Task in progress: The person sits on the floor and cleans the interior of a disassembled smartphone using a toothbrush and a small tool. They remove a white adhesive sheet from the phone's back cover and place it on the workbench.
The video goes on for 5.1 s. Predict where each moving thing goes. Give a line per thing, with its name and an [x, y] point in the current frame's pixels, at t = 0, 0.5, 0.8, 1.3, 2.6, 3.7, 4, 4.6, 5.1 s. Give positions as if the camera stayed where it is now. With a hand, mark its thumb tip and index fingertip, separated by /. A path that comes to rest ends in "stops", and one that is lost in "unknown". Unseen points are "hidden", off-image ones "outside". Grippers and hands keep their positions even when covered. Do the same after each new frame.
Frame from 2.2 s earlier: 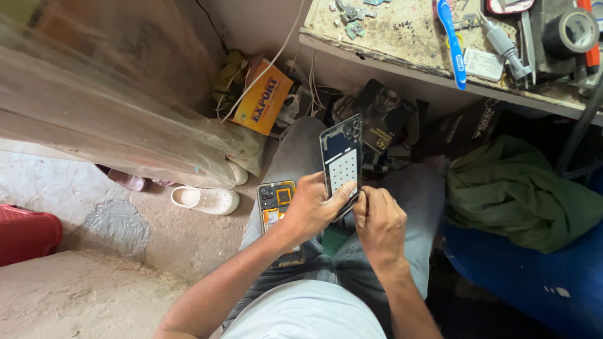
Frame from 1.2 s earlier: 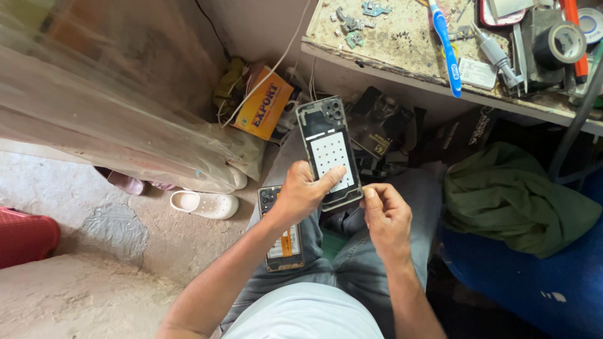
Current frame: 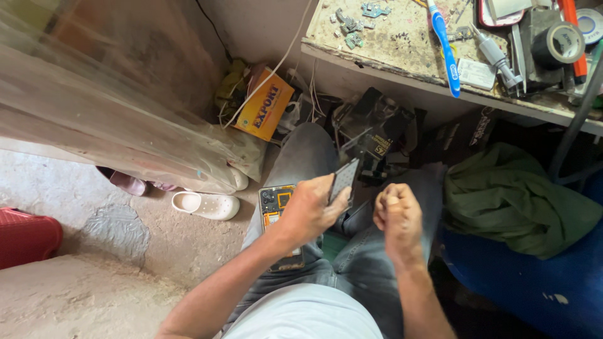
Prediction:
black phone back cover with white dotted sheet: [345, 174] [319, 163] [332, 173] [326, 169] [319, 158] [278, 132] [277, 135] [308, 145] [316, 151]
left hand: [346, 194]/[336, 194] [332, 184]/[336, 185] [341, 197]/[336, 196] [337, 187]/[336, 185] [335, 177]/[336, 176] [301, 146]/[306, 158] [292, 148]/[300, 149] [324, 161]/[330, 162] [330, 170]/[334, 174]
right hand: [391, 192]/[386, 201] [361, 215]/[358, 206] [354, 208]/[355, 210] [362, 217]/[364, 222] [327, 297]/[331, 297] outside [440, 278]/[442, 283] [370, 206]/[371, 196] [344, 187]/[353, 185]

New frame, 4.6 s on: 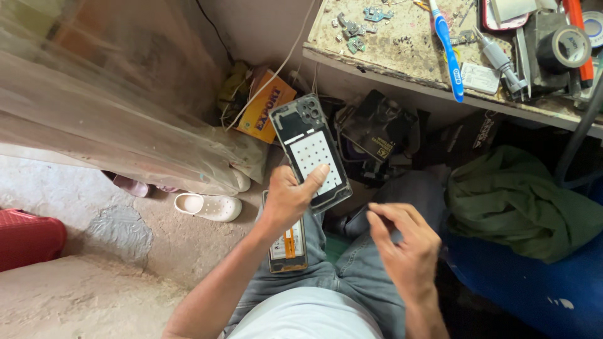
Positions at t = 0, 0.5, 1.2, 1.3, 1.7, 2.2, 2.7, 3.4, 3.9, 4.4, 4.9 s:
black phone back cover with white dotted sheet: [310, 153] [318, 160] [339, 175] [340, 176] [335, 180] [329, 172] [315, 157] [304, 152] [340, 179] [361, 196] [366, 198]
thin adhesive strip: hidden hidden hidden hidden [371, 214] [349, 238] [354, 246] hidden hidden hidden hidden
left hand: [326, 170]/[333, 171] [332, 180]/[336, 183] [346, 196]/[344, 199] [345, 197]/[342, 199] [341, 201]/[339, 202] [336, 191]/[336, 193] [327, 175]/[327, 179] [319, 171]/[325, 172] [351, 199]/[353, 199] [368, 220]/[364, 217] [373, 222]/[363, 223]
right hand: [372, 216]/[374, 206] [347, 197]/[356, 195] [366, 206]/[374, 206] [368, 207]/[374, 208] [399, 203]/[408, 206] [406, 229]/[401, 234] [438, 267]/[433, 267] [469, 282]/[470, 278] [381, 229]/[387, 218] [371, 217]/[379, 220] [385, 226]/[392, 230]

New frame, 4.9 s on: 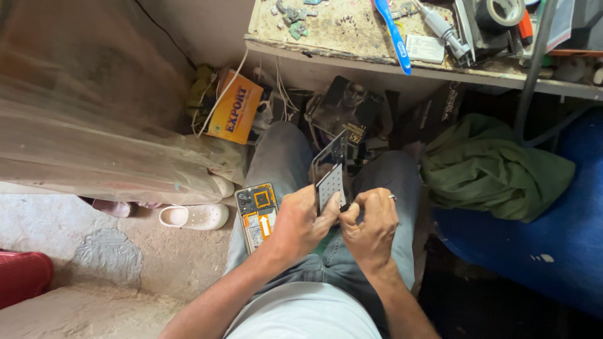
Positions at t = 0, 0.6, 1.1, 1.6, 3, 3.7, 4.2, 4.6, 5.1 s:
black phone back cover with white dotted sheet: [331, 177] [339, 180] [301, 167] [307, 163] [334, 175] [358, 165] [351, 165] [347, 168] [342, 173]
left hand: [339, 199]/[330, 201] [343, 200]/[333, 201] [312, 183]/[317, 184] [319, 181]/[324, 180] [340, 197]/[341, 199] [326, 200]/[328, 200] [327, 207]/[324, 213] [320, 208]/[313, 209] [321, 218]/[316, 217]
right hand: [353, 202]/[360, 205] [376, 207]/[375, 215] [503, 235]/[493, 244] [389, 228]/[402, 217] [355, 217]/[354, 216] [372, 199]/[362, 203] [363, 201]/[359, 206] [355, 206]/[353, 209] [348, 208]/[350, 213]

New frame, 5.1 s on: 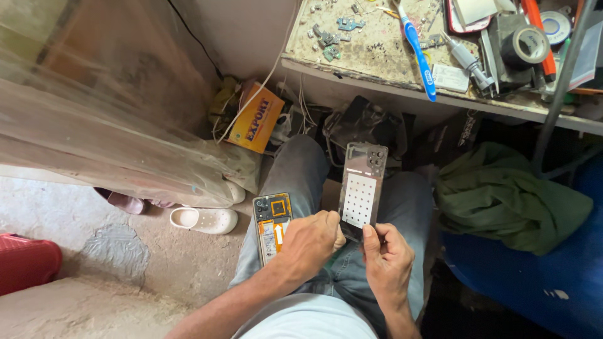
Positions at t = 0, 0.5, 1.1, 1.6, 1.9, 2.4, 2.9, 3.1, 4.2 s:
black phone back cover with white dotted sheet: [361, 191] [358, 196] [357, 197] [385, 202] [395, 198] [370, 200] [360, 202] [358, 208] [351, 218]
left hand: [337, 234]/[332, 232] [341, 233]/[328, 234] [331, 219]/[328, 222] [176, 165]/[184, 179] [196, 252]/[196, 232] [310, 201]/[307, 194] [335, 192]/[334, 201] [327, 173]/[331, 186] [326, 168]/[324, 177]
right hand: [365, 227]/[367, 231] [350, 229]/[356, 229] [351, 231]/[357, 231] [379, 236]/[373, 228] [388, 234]/[381, 225] [362, 236]/[356, 228] [354, 241]/[348, 234] [357, 246]/[349, 239] [360, 258]/[349, 249]

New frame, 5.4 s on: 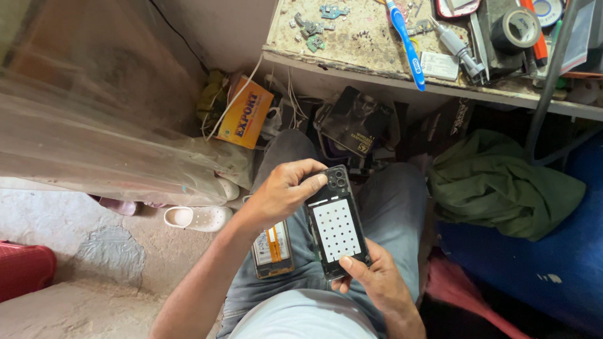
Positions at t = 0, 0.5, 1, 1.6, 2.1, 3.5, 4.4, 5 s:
black phone back cover with white dotted sheet: [334, 222] [333, 218] [333, 219] [334, 216] [334, 219] [352, 223] [340, 236] [339, 238]
left hand: [325, 179]/[331, 180] [327, 178]/[332, 178] [314, 186]/[330, 177] [319, 187]/[315, 171] [310, 171]/[306, 166] [339, 182]/[347, 184] [334, 187]/[335, 188] [328, 187]/[329, 179]
right hand: [346, 259]/[336, 253] [341, 255]/[331, 248] [343, 256]/[333, 249] [341, 253]/[333, 246] [341, 253]/[333, 244] [363, 257]/[354, 249] [357, 269]/[348, 255] [360, 268]/[349, 256]

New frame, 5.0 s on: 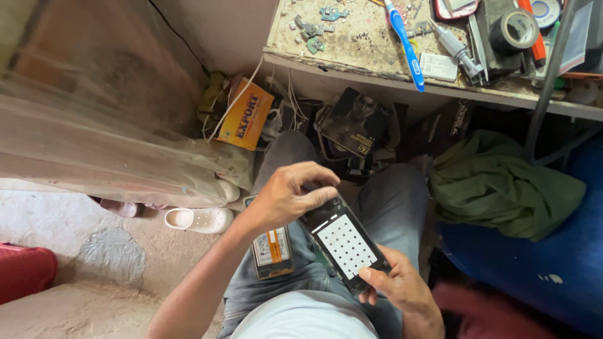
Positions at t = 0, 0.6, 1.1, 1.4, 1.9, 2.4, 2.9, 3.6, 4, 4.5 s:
black phone back cover with white dotted sheet: [342, 239] [346, 223] [346, 225] [342, 230] [345, 230] [338, 206] [346, 205] [351, 202] stops
left hand: [330, 189]/[331, 181] [312, 181]/[315, 187] [318, 199]/[325, 202] [319, 204]/[324, 206] [319, 204]/[324, 207] [309, 188]/[314, 188] [314, 189]/[316, 187] [318, 195]/[317, 192] [320, 200]/[317, 193] [320, 201]/[316, 196]
right hand: [363, 269]/[352, 258] [394, 235]/[390, 214] [397, 226]/[388, 210] [381, 221]/[380, 208] [411, 201]/[401, 213] [377, 231]/[379, 211] [362, 226]/[380, 203] [351, 225]/[366, 205] [388, 209]/[386, 204] [336, 228]/[352, 204]

